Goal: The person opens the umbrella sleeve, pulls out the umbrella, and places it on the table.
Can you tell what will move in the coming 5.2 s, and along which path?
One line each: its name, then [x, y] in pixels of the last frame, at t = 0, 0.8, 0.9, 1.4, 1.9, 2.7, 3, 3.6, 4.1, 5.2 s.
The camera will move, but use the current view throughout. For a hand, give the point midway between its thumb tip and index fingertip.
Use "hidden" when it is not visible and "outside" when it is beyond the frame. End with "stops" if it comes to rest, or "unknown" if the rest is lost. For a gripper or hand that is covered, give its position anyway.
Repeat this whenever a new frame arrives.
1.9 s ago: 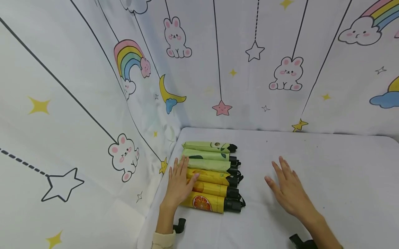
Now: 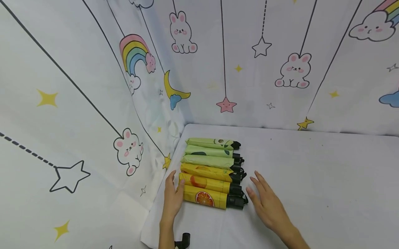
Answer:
left hand: [180, 175] [177, 182] [176, 182] [176, 185] [175, 186] stops
right hand: [250, 184] [241, 192] [241, 194] [241, 199] [242, 204] [240, 206] [239, 204] [237, 199] [238, 197] [243, 196]

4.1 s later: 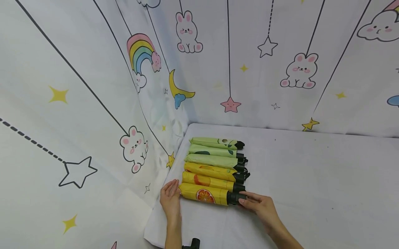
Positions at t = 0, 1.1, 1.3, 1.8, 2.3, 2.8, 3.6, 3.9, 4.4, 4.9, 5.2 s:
black folded umbrella with yellow patterned tip: [234, 199] [234, 198] [234, 198] [236, 199] [237, 199] [238, 200] [241, 201] [242, 201] [243, 201] [245, 201] [249, 202]
right hand: [242, 197] [247, 196] [248, 197] [253, 197] [258, 199] [263, 200] [267, 202] [269, 203] [271, 203] [277, 204] [283, 205]

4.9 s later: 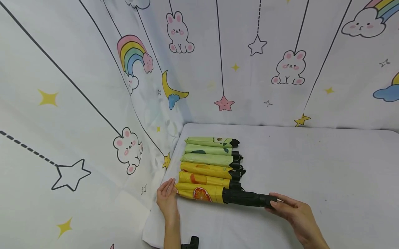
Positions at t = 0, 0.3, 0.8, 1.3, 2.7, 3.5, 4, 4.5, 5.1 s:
black folded umbrella with yellow patterned tip: [241, 198] [245, 198] [250, 200] [252, 201] [270, 206] [276, 210] stops
right hand: [272, 199] [278, 199] [284, 201] [287, 202] [308, 209] [314, 212] [312, 212] [314, 212] [315, 209]

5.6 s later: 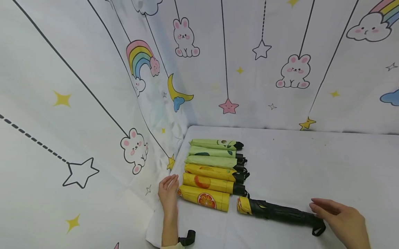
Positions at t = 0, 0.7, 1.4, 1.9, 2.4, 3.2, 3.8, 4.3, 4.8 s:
left hand: [174, 179] [177, 175] [179, 173] stops
right hand: [315, 203] [278, 188] [256, 188] [247, 190] [245, 191] [243, 190] [239, 187] stops

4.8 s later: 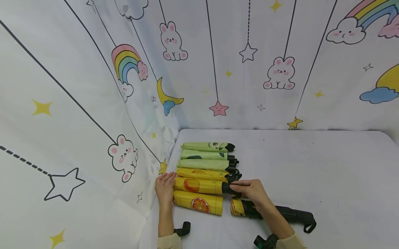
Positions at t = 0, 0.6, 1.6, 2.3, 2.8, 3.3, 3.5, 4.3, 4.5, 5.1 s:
black folded umbrella with yellow tip: [228, 188] [230, 187] [231, 187] [235, 187] [235, 188] [237, 188] [238, 189] [242, 189] [244, 189] [250, 190]
right hand: [232, 186] [238, 184] [247, 184] [253, 185] [256, 186] [262, 186] [264, 187] [270, 187] [272, 187] [281, 189]

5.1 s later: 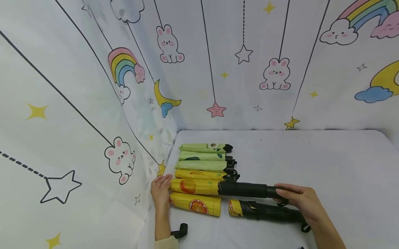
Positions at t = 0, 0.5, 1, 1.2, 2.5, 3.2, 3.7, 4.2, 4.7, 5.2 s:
black folded umbrella with yellow tip: [247, 190] [253, 192] [260, 193] [263, 194] [267, 198] stops
left hand: [166, 179] [166, 178] [166, 179] [166, 179] [167, 178] [165, 177] [166, 176] [167, 172] stops
right hand: [279, 189] [286, 192] [294, 194] [296, 194] [298, 197] [291, 188] [280, 180] [264, 176] [253, 174] [243, 173]

